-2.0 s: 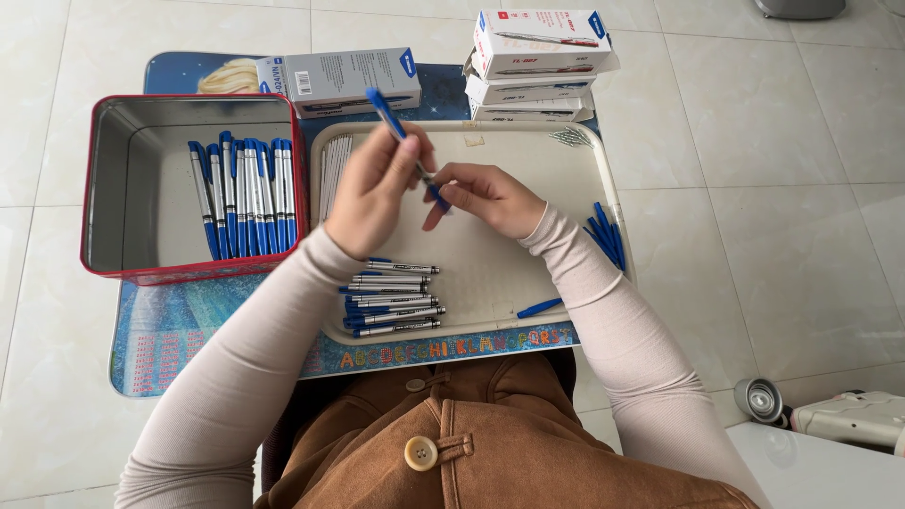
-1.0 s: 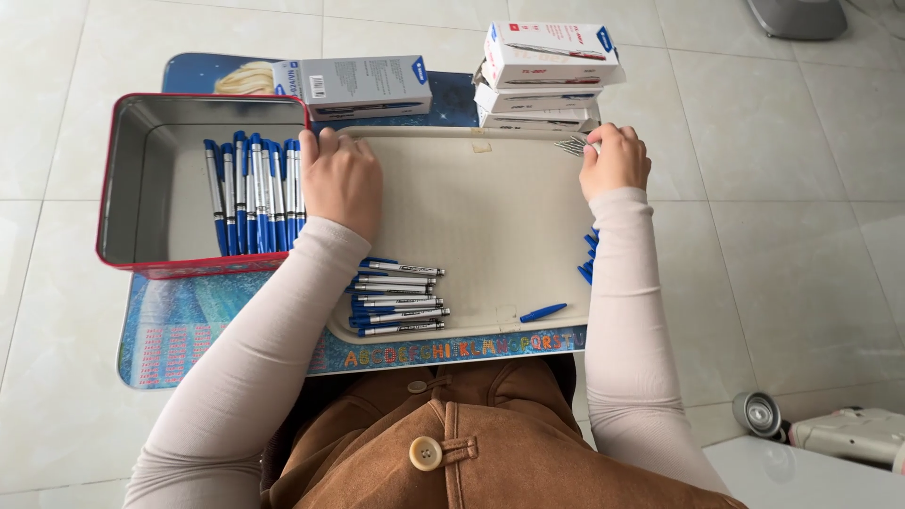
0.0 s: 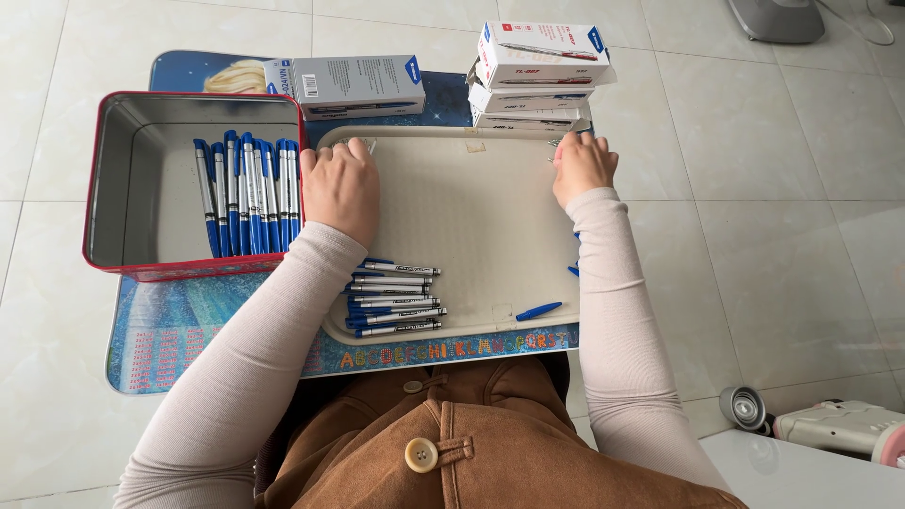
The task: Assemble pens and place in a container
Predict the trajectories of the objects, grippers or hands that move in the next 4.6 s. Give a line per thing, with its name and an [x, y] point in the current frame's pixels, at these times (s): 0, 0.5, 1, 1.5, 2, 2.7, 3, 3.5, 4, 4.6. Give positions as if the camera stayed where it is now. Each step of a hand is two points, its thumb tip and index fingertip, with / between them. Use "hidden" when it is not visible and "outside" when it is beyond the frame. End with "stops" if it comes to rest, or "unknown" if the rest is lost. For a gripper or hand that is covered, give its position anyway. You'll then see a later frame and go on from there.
white ink refill: [371, 147] [455, 186] [461, 195] [460, 197] [458, 194] [430, 166] [430, 171] [438, 178] [475, 108] [439, 162]
blue pen grip section: [539, 311] [539, 311] [539, 311] [539, 311] [539, 307] [488, 165] [484, 166] [472, 175] [489, 146] [482, 169]
silver pen barrel with blue clip: [399, 267] [399, 267] [399, 267] [399, 267] [399, 267] [399, 267] [399, 267] [399, 267] [399, 267] [417, 163]
left hand: [349, 175]/[354, 163] [441, 205]/[452, 204] [446, 213]/[458, 205] [447, 207]/[457, 198] [449, 203]/[457, 196] [409, 175]/[418, 169] [408, 178]/[417, 174] [412, 178]/[421, 177] [426, 257]/[427, 253] [399, 176]/[401, 159]
right hand: [559, 164]/[562, 163] [498, 150]/[490, 148] [484, 161]/[479, 160] [487, 187]/[482, 167] [537, 311]/[535, 302] [483, 170]/[476, 160] [481, 168]/[474, 161] [468, 179]/[461, 170] [489, 146]/[477, 137] [476, 173]/[473, 164]

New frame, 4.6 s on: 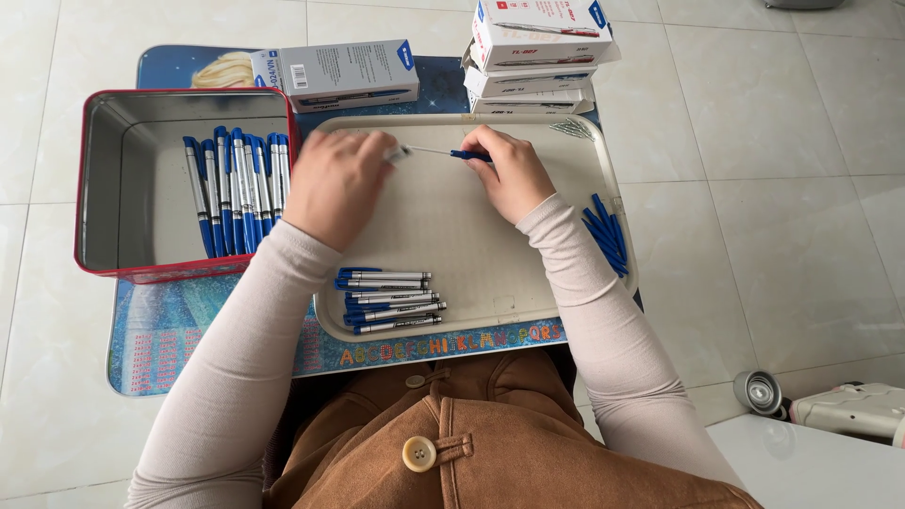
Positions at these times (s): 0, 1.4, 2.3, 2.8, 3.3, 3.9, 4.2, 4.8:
blue pen grip section: [474, 156] [454, 168] [450, 165] [459, 164] [449, 168] [450, 172] [436, 229] [431, 235]
silver pen barrel with blue clip: [393, 153] [423, 167] [417, 166] [416, 165] [415, 169] [389, 155] [374, 169] [376, 170]
left hand: [388, 166]/[388, 148] [414, 168]/[419, 161] [410, 167]/[416, 159] [410, 166]/[416, 160] [413, 171]/[418, 163] [356, 114]/[372, 93] [314, 131]/[426, 157] [339, 131]/[415, 150]
right hand: [469, 160]/[465, 151] [454, 158]/[441, 149] [448, 153]/[444, 172] [441, 165]/[441, 157] [446, 152]/[442, 178] [447, 164]/[439, 173] [422, 220]/[409, 231] [419, 225]/[408, 237]

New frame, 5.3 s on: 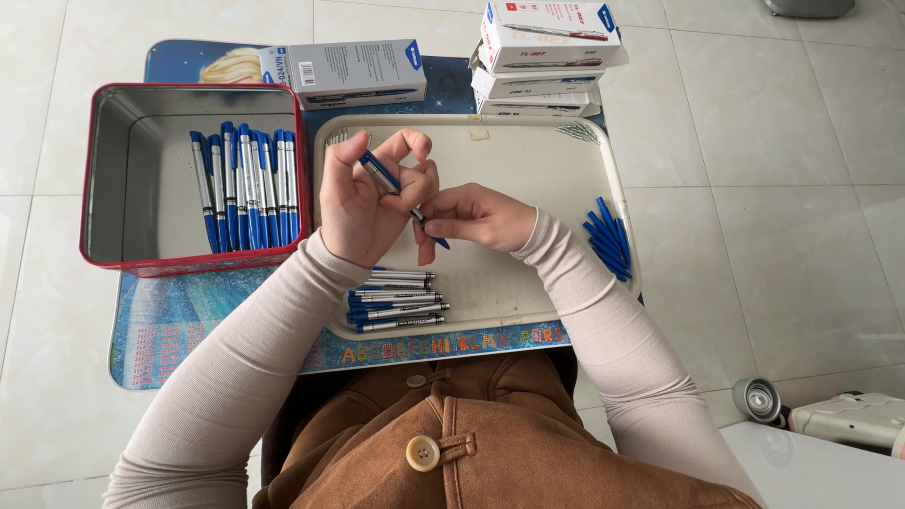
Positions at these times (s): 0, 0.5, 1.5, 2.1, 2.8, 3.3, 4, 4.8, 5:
white ink refill: hidden hidden hidden hidden [384, 138] [470, 190] [468, 187] [455, 187] [454, 186]
left hand: [355, 140]/[418, 154] [342, 135]/[420, 151] [271, 143]/[241, 122] [368, 173]/[360, 167] [371, 163]/[366, 157] [459, 197]/[478, 168] [460, 196]/[477, 163] [453, 188]/[468, 160] [451, 189]/[465, 167]
right hand: [424, 228]/[411, 239] [423, 228]/[412, 238] [457, 162]/[452, 167] [586, 145]/[590, 140] [557, 141]/[556, 136] [496, 143]/[491, 137] [492, 146]/[485, 142] [609, 266]/[607, 259] [600, 281]/[603, 266]

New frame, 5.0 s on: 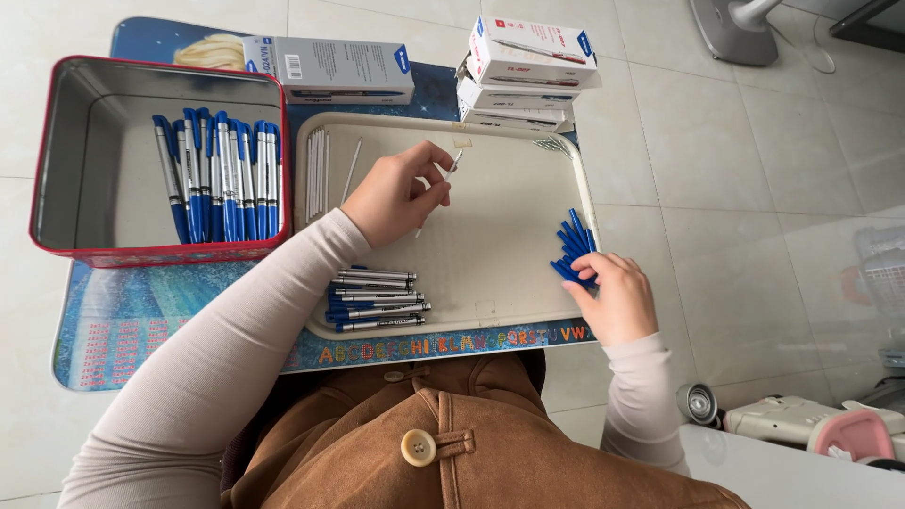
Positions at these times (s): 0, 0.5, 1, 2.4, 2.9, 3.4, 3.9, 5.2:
white ink refill: [441, 188] [442, 184] [441, 178] [443, 166] [442, 143] [441, 121] [422, 148] [424, 161]
blue pen grip section: [568, 274] [561, 286] [552, 281] [471, 142] [437, 191] [462, 147] [467, 168] [469, 168]
silver pen barrel with blue clip: [378, 274] [378, 274] [378, 274] [378, 274] [378, 274] [378, 274] hidden [385, 153]
left hand: [438, 191]/[452, 170] [438, 190]/[450, 173] [436, 192]/[444, 179] [428, 175]/[439, 173] [428, 165]/[420, 177] [468, 219]/[465, 213] [425, 289]/[420, 285] [389, 158]/[397, 151]
right hand: [571, 285]/[573, 272] [559, 294]/[564, 283] [553, 291]/[556, 269] [473, 137]/[465, 136] [422, 200]/[414, 183] [456, 151]/[448, 150] [450, 168]/[445, 157] [450, 167]/[444, 157]

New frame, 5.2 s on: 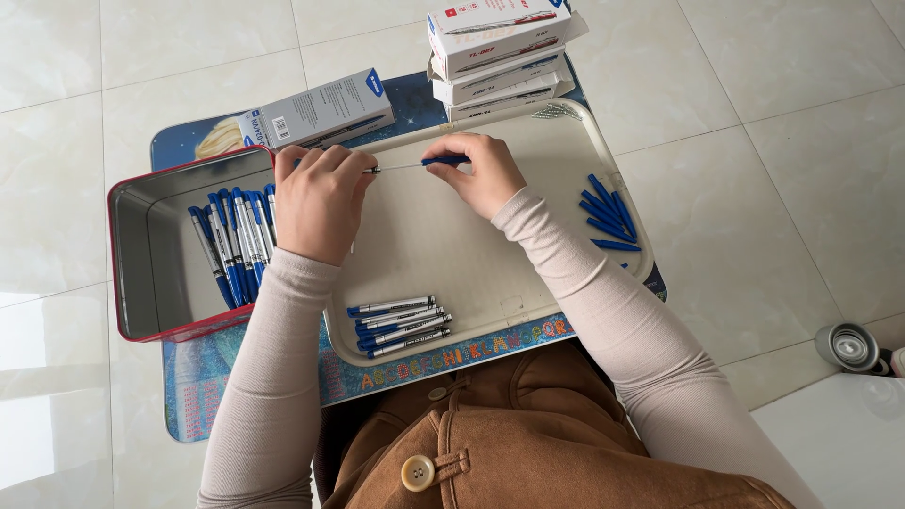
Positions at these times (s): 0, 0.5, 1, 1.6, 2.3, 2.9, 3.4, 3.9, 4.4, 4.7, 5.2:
blue pen grip section: [445, 160] [436, 171] [420, 181] [420, 177] [415, 170] [417, 170] [420, 171] [418, 174] [424, 175] stops
silver pen barrel with blue clip: [365, 170] [395, 177] stops
left hand: [366, 175]/[370, 166] [395, 178]/[401, 172] [405, 181]/[408, 178] [405, 180]/[405, 176] [397, 172]/[400, 170] [398, 173]/[401, 170] [402, 174]/[402, 170] stops
right hand: [428, 164]/[419, 157] [412, 178]/[402, 173] [409, 172]/[421, 172] [413, 164]/[416, 168] [413, 161]/[409, 168] [414, 159]/[415, 180] [410, 169]/[409, 175] [407, 165]/[406, 176] [408, 175]/[408, 182] stops

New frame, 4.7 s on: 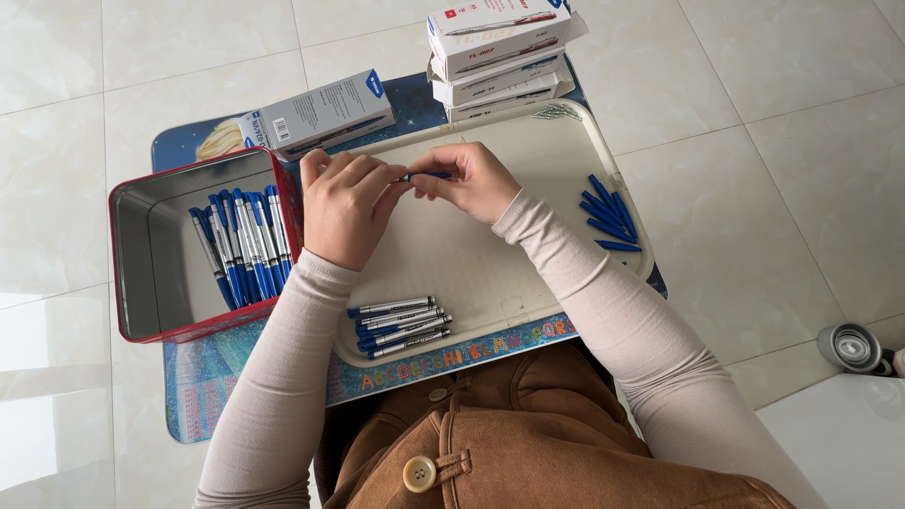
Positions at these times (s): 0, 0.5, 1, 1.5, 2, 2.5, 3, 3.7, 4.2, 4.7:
blue pen grip section: [431, 175] [429, 175] [419, 169] [414, 238] [416, 237] [416, 238] [388, 197] hidden hidden hidden
silver pen barrel with blue clip: [400, 178] [399, 178] [355, 153] [339, 192] [339, 190] [335, 189] [329, 157] hidden hidden hidden
white ink refill: hidden hidden [350, 215] [350, 215] [350, 215] [350, 215] [350, 215] [350, 215] [366, 208] [382, 201]
left hand: [406, 176]/[402, 172] [405, 178]/[401, 173] [326, 156]/[280, 96] [289, 158]/[370, 180] [287, 160]/[375, 176] [276, 163]/[377, 172] [321, 142]/[354, 151] [260, 166]/[239, 166] [353, 220]/[347, 218] [362, 226]/[361, 232]
right hand: [407, 180]/[405, 182] [407, 181]/[405, 180] [420, 158]/[410, 181] [400, 230]/[396, 244] [402, 229]/[396, 245] [400, 228]/[395, 243] [392, 207]/[378, 216] [420, 164]/[417, 158] [580, 128]/[577, 121] [576, 125]/[577, 125]

